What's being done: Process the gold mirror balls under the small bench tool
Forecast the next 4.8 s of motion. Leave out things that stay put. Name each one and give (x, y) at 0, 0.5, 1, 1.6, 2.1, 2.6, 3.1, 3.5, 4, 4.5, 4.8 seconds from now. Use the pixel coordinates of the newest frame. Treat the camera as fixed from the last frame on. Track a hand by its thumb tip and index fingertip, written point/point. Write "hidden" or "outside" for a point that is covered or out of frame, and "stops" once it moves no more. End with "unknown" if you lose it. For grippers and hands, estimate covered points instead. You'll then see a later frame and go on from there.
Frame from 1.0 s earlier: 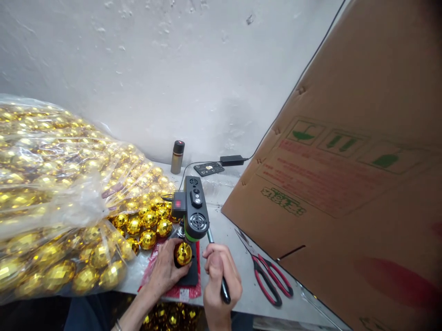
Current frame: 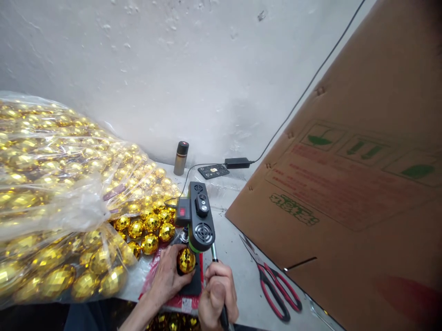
drill press lever with black grip: (222, 309) (221, 308) (208, 300) (234, 297) (228, 300) (231, 300) (231, 304) (223, 308) (222, 310) (220, 311) (214, 306)
gold mirror ball: (186, 260) (184, 262) (185, 263) (176, 296) hidden hidden hidden hidden hidden hidden hidden
gold mirror ball: (150, 244) (150, 244) (150, 244) (150, 244) (155, 241) (177, 257) (186, 259) stops
left hand: (187, 270)/(186, 251) (187, 269)/(186, 250) (186, 267)/(186, 249) (178, 286)/(171, 258) (158, 245)/(156, 229) (179, 262)/(176, 244) (188, 264)/(188, 248) (188, 267)/(188, 252) stops
right hand: (216, 282)/(203, 290) (219, 280)/(203, 291) (209, 284)/(196, 285) (223, 258)/(211, 276) (221, 265)/(207, 280) (220, 264)/(208, 280) (220, 266)/(208, 282) (216, 277)/(204, 289) (216, 281)/(202, 289) stops

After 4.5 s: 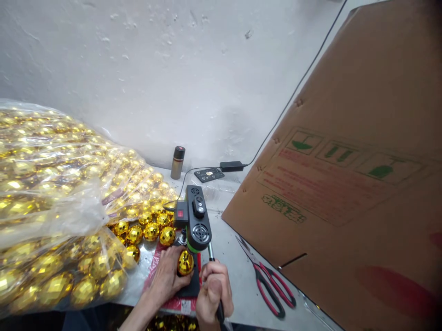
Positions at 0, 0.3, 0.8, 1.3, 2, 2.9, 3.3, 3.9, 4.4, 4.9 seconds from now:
drill press lever with black grip: (218, 307) (213, 303) (207, 301) (226, 294) (228, 294) (229, 297) (221, 304) (220, 307) (219, 302) (212, 303)
gold mirror ball: (184, 263) (185, 262) (185, 262) (180, 294) hidden hidden hidden hidden hidden hidden
gold mirror ball: (167, 236) (167, 236) (167, 236) (167, 236) (164, 256) (184, 262) stops
left hand: (186, 271)/(187, 254) (185, 271)/(187, 251) (187, 269)/(187, 250) (171, 253)/(169, 236) (170, 256)/(165, 243) (187, 269)/(187, 253) (188, 271)/(186, 256) (186, 271)/(186, 256) (187, 269)/(186, 255) (187, 267)/(186, 252)
right hand: (215, 278)/(200, 287) (214, 280)/(199, 289) (209, 281)/(197, 285) (217, 262)/(205, 276) (218, 260)/(206, 276) (218, 264)/(205, 276) (214, 276)/(202, 287) (213, 279)/(200, 285) stops

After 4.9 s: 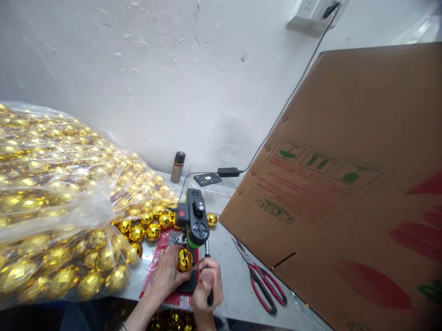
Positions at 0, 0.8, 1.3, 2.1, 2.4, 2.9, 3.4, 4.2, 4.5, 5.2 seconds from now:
drill press lever with black grip: (210, 291) (224, 277) (225, 276) (226, 279) (218, 289) (218, 294) (217, 293) (217, 290) (209, 289) (225, 278)
gold mirror ball: (184, 260) (177, 285) hidden hidden hidden hidden hidden hidden hidden hidden
gold mirror ball: (153, 232) (153, 232) (167, 237) (184, 258) (184, 259) (184, 259) (184, 260) (184, 259) (185, 259) (177, 278)
left hand: (186, 265)/(185, 250) (172, 267)/(169, 244) (172, 238)/(169, 230) (185, 266)/(185, 251) (184, 267)/(184, 252) (184, 269)/(185, 253) (185, 269)/(185, 253) (186, 267)/(184, 250) (186, 268)/(185, 250) (170, 265)/(166, 240)
right hand: (210, 269)/(198, 278) (216, 247)/(206, 260) (217, 249)/(207, 263) (217, 251)/(207, 263) (213, 263)/(203, 274) (211, 268)/(199, 276) (209, 269)/(198, 276) (212, 267)/(200, 276) (209, 273)/(196, 278) (217, 249)/(206, 261)

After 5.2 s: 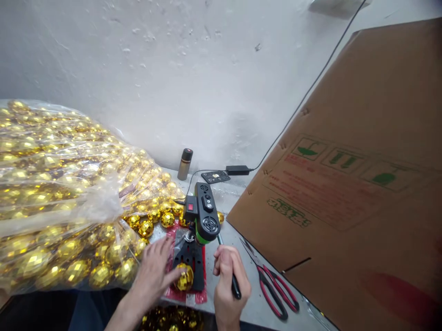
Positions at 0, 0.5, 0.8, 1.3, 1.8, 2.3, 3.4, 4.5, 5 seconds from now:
drill press lever with black grip: (233, 282) (229, 285) (229, 285) (237, 274) (236, 280) (231, 288) (226, 297) (211, 288) (235, 279)
gold mirror ball: (146, 228) (164, 231) (170, 236) (179, 252) (188, 257) (190, 258) (190, 258) (190, 258) (180, 300)
left hand: (175, 263)/(172, 238) (163, 238)/(165, 224) (171, 242)/(175, 226) (184, 254)/(180, 244) (187, 265)/(190, 243) (190, 267)/(191, 250) (190, 269)/(190, 253) (192, 267)/(192, 250) (178, 259)/(173, 235)
right hand: (225, 251)/(214, 263) (222, 256)/(209, 269) (223, 257)/(210, 269) (229, 244)/(217, 263) (227, 250)/(215, 263) (224, 260)/(211, 273) (219, 272)/(207, 279) (212, 274)/(200, 279) (227, 249)/(216, 266)

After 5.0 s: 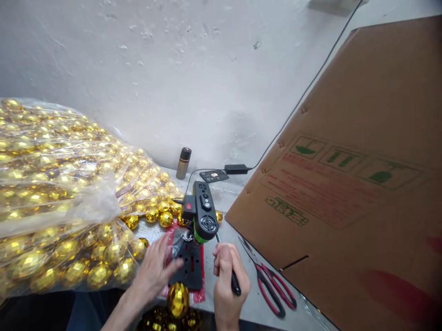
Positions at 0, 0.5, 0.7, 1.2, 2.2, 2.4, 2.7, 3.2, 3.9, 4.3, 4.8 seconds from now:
drill press lever with black grip: (233, 279) (228, 285) (229, 282) (231, 282) (223, 291) (223, 293) (224, 293) (222, 293) (222, 293) (213, 289) (234, 278)
gold mirror ball: (166, 219) (169, 218) (170, 223) (183, 255) (190, 256) (190, 256) (190, 256) (190, 256) (191, 256) (192, 254) (190, 259)
left hand: (177, 259)/(171, 234) (175, 219)/(170, 215) (174, 222)/(170, 217) (184, 259)/(179, 242) (192, 265)/(189, 247) (192, 266)/(189, 247) (192, 266)/(189, 248) (192, 266)/(188, 248) (191, 265)/(188, 248) (191, 266)/(189, 248) (189, 271)/(187, 250)
right hand: (225, 248)/(214, 265) (221, 254)/(209, 268) (223, 252)/(210, 266) (224, 252)/(212, 266) (218, 267)/(206, 278) (217, 268)/(205, 277) (218, 269)/(205, 277) (216, 269)/(204, 278) (216, 269)/(204, 278) (211, 275)/(200, 278) (222, 254)/(213, 267)

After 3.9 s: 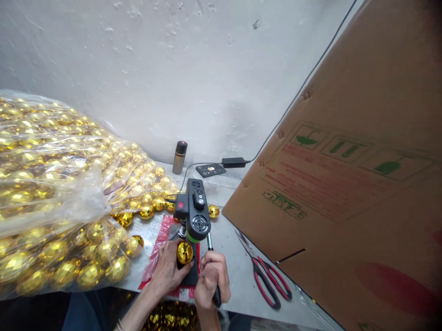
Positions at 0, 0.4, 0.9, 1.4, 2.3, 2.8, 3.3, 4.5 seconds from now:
drill press lever with black grip: (215, 291) (207, 286) (228, 278) (219, 285) (228, 277) (227, 280) (228, 278) (226, 281)
gold mirror ball: (184, 253) (185, 251) (183, 256) (148, 326) hidden hidden hidden hidden
gold mirror ball: (135, 246) (135, 246) (135, 246) (133, 245) (168, 248) (162, 247) (178, 251) (184, 253)
left hand: (187, 260)/(184, 243) (187, 261)/(185, 243) (185, 266)/(183, 245) (138, 239)/(138, 239) (175, 249)/(170, 238) (168, 241)/(165, 232) (179, 256)/(178, 238) (186, 261)/(185, 241)
right hand: (210, 267)/(198, 275) (205, 272)/(194, 275) (216, 253)/(205, 265) (212, 256)/(201, 268) (220, 245)/(208, 266) (218, 246)/(206, 264) (218, 245)/(207, 262) (217, 251)/(204, 265)

